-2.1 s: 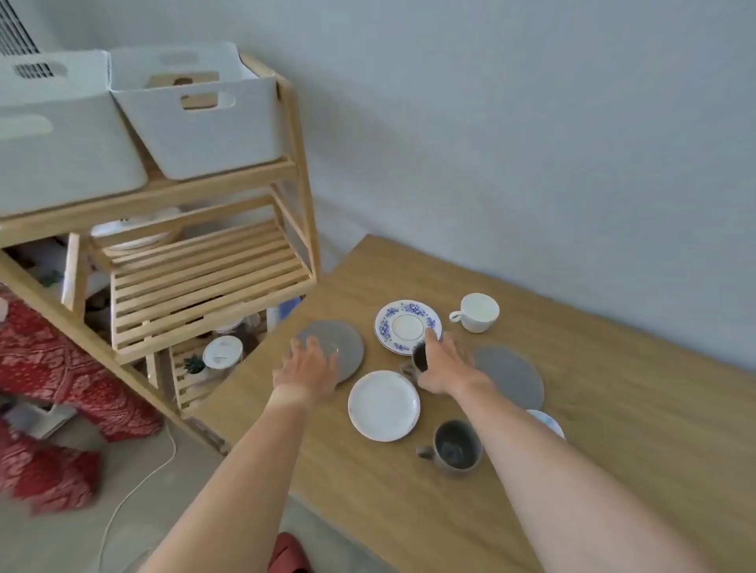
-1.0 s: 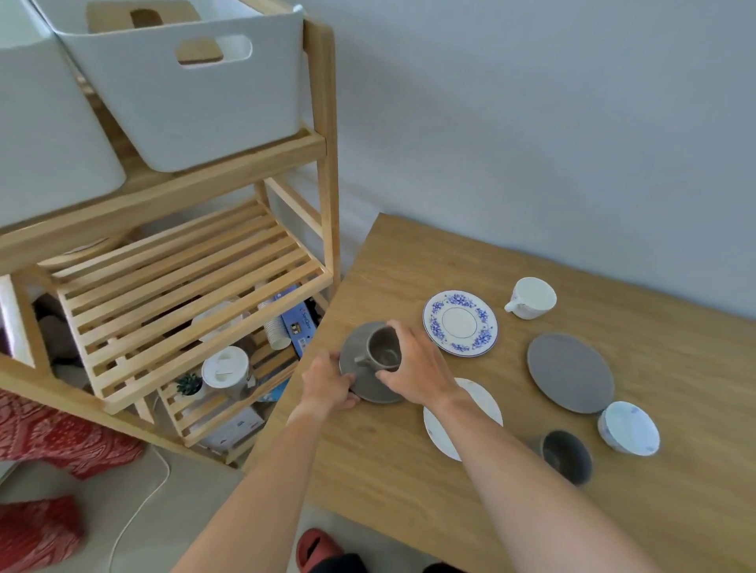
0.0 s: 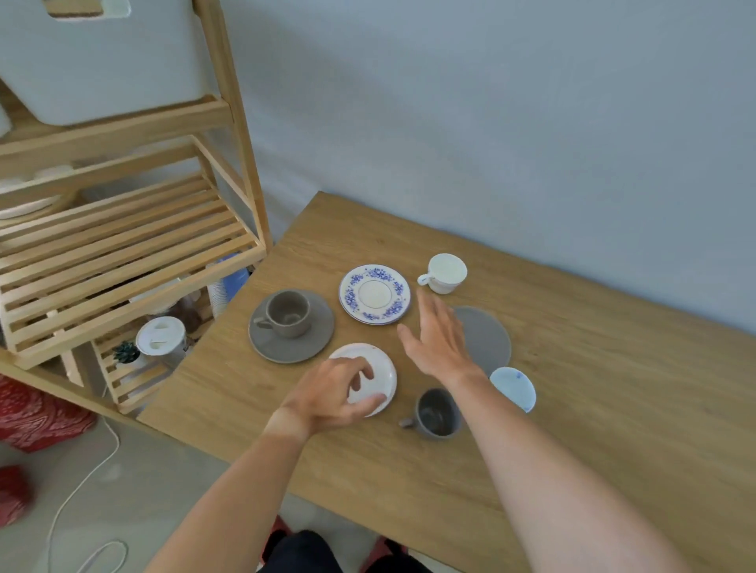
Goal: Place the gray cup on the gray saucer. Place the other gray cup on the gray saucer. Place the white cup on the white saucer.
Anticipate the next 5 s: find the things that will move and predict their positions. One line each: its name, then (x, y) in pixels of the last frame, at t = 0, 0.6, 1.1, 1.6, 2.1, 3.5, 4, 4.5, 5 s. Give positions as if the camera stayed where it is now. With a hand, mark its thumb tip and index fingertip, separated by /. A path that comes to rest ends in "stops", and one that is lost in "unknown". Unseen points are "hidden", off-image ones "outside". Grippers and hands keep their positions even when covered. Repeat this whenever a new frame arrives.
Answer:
gray cup: (435, 415) (443, 395) (459, 332) (472, 329) stops
gray saucer: (480, 339) (480, 339) (463, 345) (465, 350) (459, 341) stops
white cup with handle: (445, 273) (445, 273) (445, 273) (445, 273) (445, 273) (371, 346) (359, 362) (367, 360) (367, 360)
left hand: (384, 396)/(369, 379) (459, 420)/(444, 367) (481, 352)/(452, 306) (491, 351)/(462, 309) (448, 367)/(404, 319) (391, 404)/(341, 348) (385, 411)/(337, 362) (394, 408)/(339, 359) (405, 389)/(339, 349)
right hand: (401, 324)/(421, 288) (481, 352)/(506, 315) (475, 360)/(484, 322) (484, 360)/(486, 320) (501, 309)/(501, 285) (371, 368)/(367, 316) (360, 388)/(360, 333) (424, 384)/(440, 349) (478, 412)/(530, 385)

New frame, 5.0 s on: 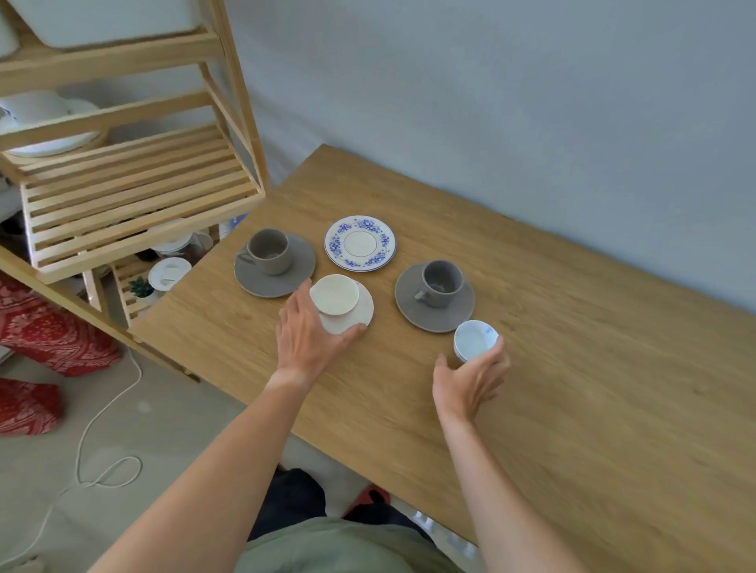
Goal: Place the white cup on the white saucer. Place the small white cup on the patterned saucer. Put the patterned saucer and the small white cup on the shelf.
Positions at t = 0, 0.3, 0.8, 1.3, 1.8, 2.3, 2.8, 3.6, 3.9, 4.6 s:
small bluish-white cup: (475, 341) (476, 343) (508, 236) (361, 223) (361, 230) (364, 208) (269, 173) (190, 189) (195, 175) (181, 155)
blue patterned saucer: (359, 243) (359, 243) (359, 243) (355, 244) (361, 249) (360, 226) (267, 188) (191, 202) (197, 188) (186, 168)
left hand: (365, 325)/(307, 283) (370, 309)/(318, 268) (350, 263)/(313, 226) (338, 246)/(335, 217) (332, 243)/(333, 226) (331, 222)/(333, 215) (241, 188)/(237, 183) (171, 216)/(171, 214) (177, 198)/(176, 201) (171, 174)/(165, 185)
right hand: (440, 359)/(496, 338) (451, 350)/(497, 339) (476, 244)/(528, 235) (344, 241)/(371, 213) (344, 249)/(380, 221) (353, 229)/(374, 206) (263, 194)/(279, 168) (202, 204)/(211, 187) (211, 195)/(216, 174) (205, 195)/(215, 190)

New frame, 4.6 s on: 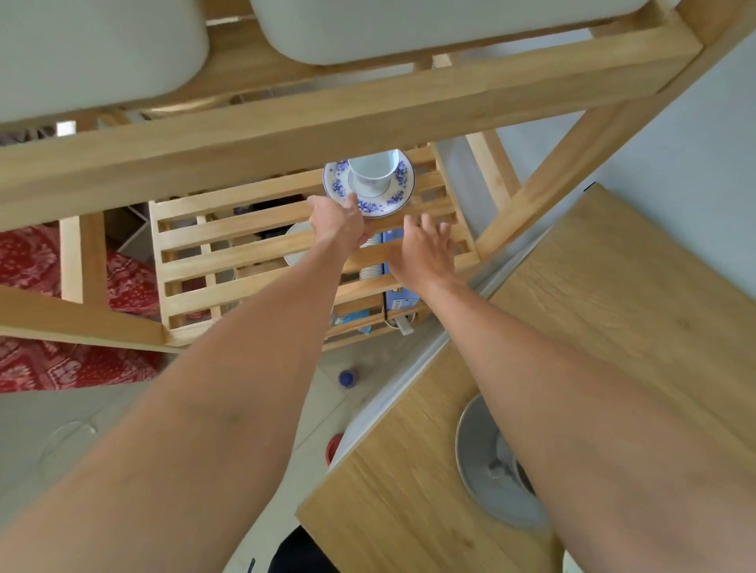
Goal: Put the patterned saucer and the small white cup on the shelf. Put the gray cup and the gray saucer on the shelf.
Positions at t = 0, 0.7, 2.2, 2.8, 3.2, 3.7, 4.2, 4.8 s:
gray cup: (515, 468) (515, 468) (361, 350) (257, 251) (247, 215) (249, 194) (247, 184) (247, 184)
gray saucer: (496, 469) (496, 469) (361, 366) (266, 272) (258, 235) (255, 212) (256, 201) (256, 201)
left hand: (348, 194)/(334, 205) (418, 325)/(415, 321) (316, 366)/(305, 354) (233, 296)/(221, 283) (222, 259)/(215, 250) (221, 239)/(222, 232) (251, 272)/(247, 254) (524, 528)/(523, 456)
right hand: (395, 246)/(407, 233) (541, 304)/(534, 284) (409, 383)/(404, 337) (302, 288)/(308, 277) (290, 249)/(303, 227) (299, 236)/(295, 221) (330, 289)/(330, 262) (686, 489)/(654, 457)

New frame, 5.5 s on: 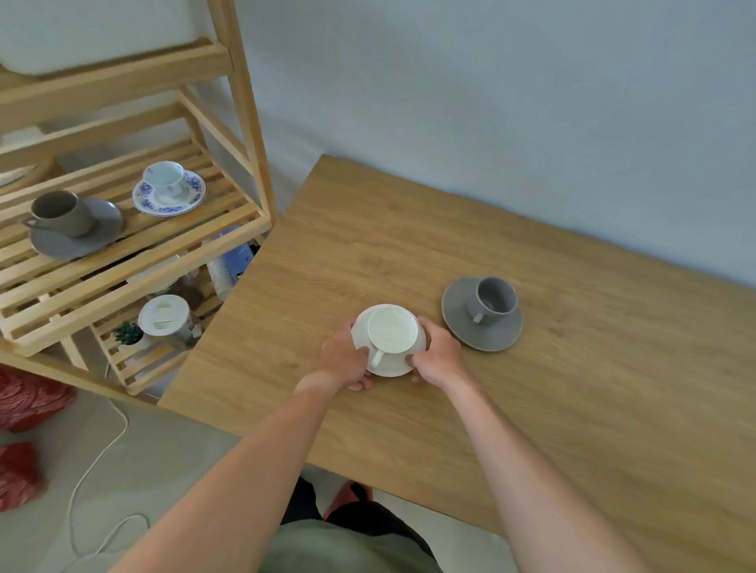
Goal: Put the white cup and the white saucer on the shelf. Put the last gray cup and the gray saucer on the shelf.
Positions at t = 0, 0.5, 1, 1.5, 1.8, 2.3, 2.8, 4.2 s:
white cup with handle: (391, 331) (296, 307) (129, 274) (93, 271) (92, 262) (81, 254) (78, 258) hidden
white saucer: (389, 343) (298, 319) (142, 289) (110, 284) (109, 275) (97, 267) (94, 270) hidden
left hand: (359, 351)/(362, 322) (269, 329)/(273, 300) (120, 296)/(113, 282) (90, 299)/(88, 286) (84, 294)/(94, 282) (68, 283)/(73, 265) (62, 294)/(57, 288) (431, 296)/(420, 273)
right hand: (417, 359)/(409, 319) (323, 334)/(317, 296) (164, 295)/(156, 262) (126, 285)/(124, 262) (126, 279)/(124, 253) (123, 269)/(110, 251) (115, 272)/(123, 254) (531, 259)/(546, 241)

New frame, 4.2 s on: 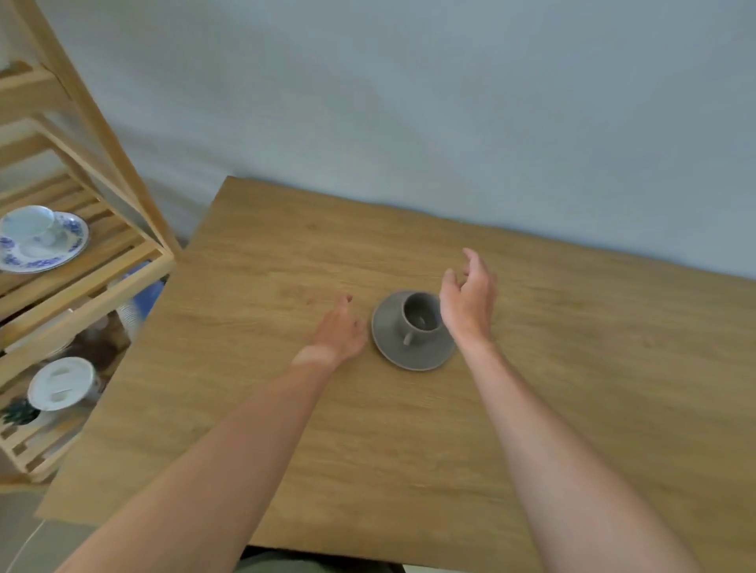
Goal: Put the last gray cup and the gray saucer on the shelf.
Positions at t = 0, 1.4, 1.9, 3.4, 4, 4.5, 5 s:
gray cup: (421, 317) (213, 289) (58, 286) (57, 274) (55, 274) stops
gray saucer: (413, 332) (225, 310) (91, 305) (78, 291) (74, 291) (68, 289) (67, 289)
left hand: (359, 322)/(347, 298) (190, 318)/(165, 288) (55, 326)/(27, 306) (43, 310)/(19, 303) (75, 315)/(29, 310) (73, 314)/(29, 309) (53, 319)/(26, 309)
right hand: (453, 272)/(465, 250) (233, 315)/(241, 285) (101, 301)/(98, 267) (100, 285)/(94, 262) (95, 287)/(110, 264) (88, 281)/(100, 260) (74, 236)/(80, 230)

